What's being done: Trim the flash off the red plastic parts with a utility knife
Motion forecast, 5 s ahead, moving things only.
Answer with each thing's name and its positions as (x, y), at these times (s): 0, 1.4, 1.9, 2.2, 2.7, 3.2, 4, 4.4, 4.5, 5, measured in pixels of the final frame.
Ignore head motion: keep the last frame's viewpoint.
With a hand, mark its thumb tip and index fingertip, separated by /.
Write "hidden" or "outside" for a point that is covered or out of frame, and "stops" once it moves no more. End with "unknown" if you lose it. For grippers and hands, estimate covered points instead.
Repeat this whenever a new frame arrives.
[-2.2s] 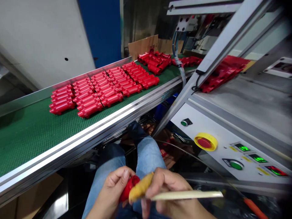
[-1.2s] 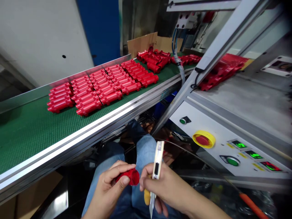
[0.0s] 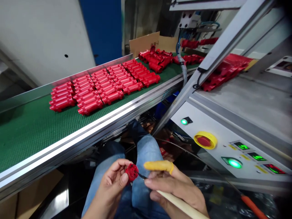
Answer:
red plastic cylindrical part: (131, 173) (131, 175) (131, 176) (131, 176) (131, 176) (132, 179) (124, 192) stops
cream utility knife: (176, 201) (164, 176) (166, 196) (166, 196) (166, 196) (163, 196) (175, 193) (176, 193) (175, 192) (173, 191)
left hand: (129, 173)/(132, 165) (134, 184)/(128, 170) (132, 183)/(129, 170) (132, 184)/(129, 170) (132, 184)/(129, 169) (128, 182)/(131, 171) (124, 168)/(129, 187) stops
right hand: (149, 193)/(143, 182) (148, 172)/(142, 170) (143, 191)/(141, 181) (142, 192)/(141, 182) (141, 192)/(140, 182) (149, 179)/(145, 177) (143, 203)/(142, 196) stops

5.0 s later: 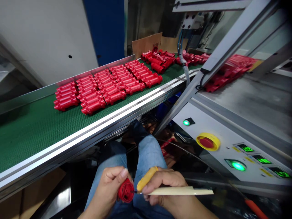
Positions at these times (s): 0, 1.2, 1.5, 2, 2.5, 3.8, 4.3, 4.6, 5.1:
red plastic cylindrical part: (126, 191) (128, 188) (129, 192) (125, 180) (128, 179) (127, 183) (132, 189) (132, 191) (132, 184)
cream utility knife: (176, 192) (189, 196) outside (170, 197) (186, 201) (187, 182) (180, 194) (171, 171) (156, 182)
left hand: (128, 168)/(132, 187) (130, 166)/(131, 187) (135, 168)/(132, 192) (124, 161)/(132, 174) (125, 165)/(135, 171) (124, 171)/(134, 174) (130, 180)/(140, 177) (131, 182)/(142, 182) (129, 177)/(138, 174)
right hand: (145, 200)/(144, 196) (147, 186)/(142, 185) (140, 196)/(141, 200) (144, 211)/(150, 213) (149, 193)/(145, 187) (152, 192)/(152, 195) (143, 198)/(139, 196) (161, 195)/(159, 198) (136, 183)/(143, 196)

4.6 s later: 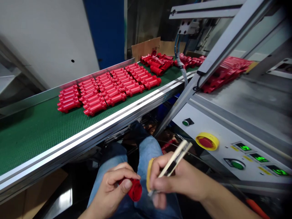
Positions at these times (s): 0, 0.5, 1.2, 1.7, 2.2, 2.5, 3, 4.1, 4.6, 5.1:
red plastic cylindrical part: (133, 189) (133, 182) (128, 166) (129, 167) (129, 168) (130, 169) (129, 169) (132, 177) (133, 178) (125, 166)
cream utility knife: (170, 168) (156, 180) (163, 203) (163, 199) (168, 200) (163, 201) (170, 200) hidden (158, 210) (159, 204)
left hand: (132, 180)/(142, 180) (130, 174)/(139, 172) (124, 157)/(123, 150) (126, 158)/(124, 152) (126, 157)/(126, 152) (127, 157)/(126, 152) (126, 158)/(127, 153) (132, 159)/(142, 160) (133, 162)/(142, 163) (125, 164)/(118, 157)
right hand: (160, 190)/(158, 194) (137, 181)/(143, 194) (152, 199)/(144, 187) (150, 195)/(145, 191) (153, 197)/(149, 190) (151, 200)/(144, 193) (149, 198)/(147, 190) unknown

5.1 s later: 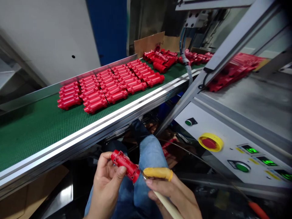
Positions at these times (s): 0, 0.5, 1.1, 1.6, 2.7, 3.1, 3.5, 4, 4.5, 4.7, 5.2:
red plastic cylindrical part: (125, 165) (126, 168) (125, 169) (127, 167) (126, 167) (131, 170) (129, 167) (136, 178) (136, 177) (136, 177) (138, 180)
cream utility knife: (159, 206) (160, 200) (161, 198) hidden (160, 200) (163, 200) (167, 201) (169, 196) (167, 196) (167, 196) (188, 197)
left hand: (125, 164)/(118, 157) (127, 169)/(119, 162) (130, 171)/(120, 167) (126, 160)/(120, 158) (126, 163)/(120, 159) (130, 163)/(125, 156) (128, 164)/(123, 157) (135, 177)/(129, 171) (136, 176)/(130, 170) (136, 176)/(130, 170) (136, 177)/(132, 170)

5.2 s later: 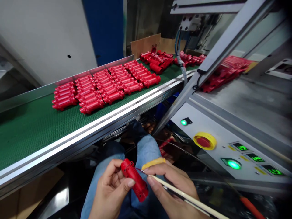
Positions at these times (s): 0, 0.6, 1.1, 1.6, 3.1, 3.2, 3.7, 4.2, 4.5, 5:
red plastic cylindrical part: (135, 179) (133, 181) (129, 175) (133, 179) (132, 178) (132, 178) (131, 178) (132, 178) (131, 178) (129, 179)
cream utility knife: (182, 194) (179, 190) (185, 188) (164, 197) (180, 177) (184, 178) (200, 179) (176, 199) (161, 201) (175, 178)
left hand: (133, 177)/(128, 170) (134, 178)/(128, 172) (131, 174)/(125, 167) (131, 177)/(127, 171) (128, 176)/(124, 166) (128, 176)/(123, 166) (128, 173)/(123, 158) (127, 173)/(122, 158) (127, 173)/(122, 158) (126, 169)/(123, 158)
right hand: (151, 177)/(148, 175) (147, 175)/(144, 173) (150, 176)/(147, 176) (147, 189)/(141, 177) (160, 175)/(152, 174) (164, 177)/(154, 175) (181, 194)/(173, 193) (149, 192)/(144, 181) (148, 197)/(140, 183) (171, 187)/(159, 190)

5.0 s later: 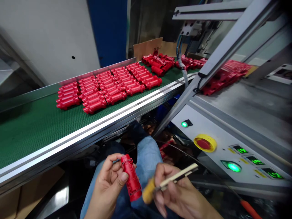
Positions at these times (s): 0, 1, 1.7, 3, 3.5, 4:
red plastic cylindrical part: (131, 178) (128, 188) (128, 190) (133, 179) (127, 174) (133, 174)
cream utility knife: (176, 178) (174, 170) (169, 169) (158, 162) (160, 168) (157, 159)
left hand: (128, 168)/(125, 158) (137, 170)/(140, 168) (139, 172)/(142, 170) (132, 169)/(136, 159) (128, 157)/(132, 154) (132, 167)/(133, 157)
right hand: (172, 186)/(160, 189) (147, 182)/(144, 183) (145, 184)/(145, 186) (136, 172)/(139, 174) (137, 179)/(142, 184) (135, 165)/(138, 169)

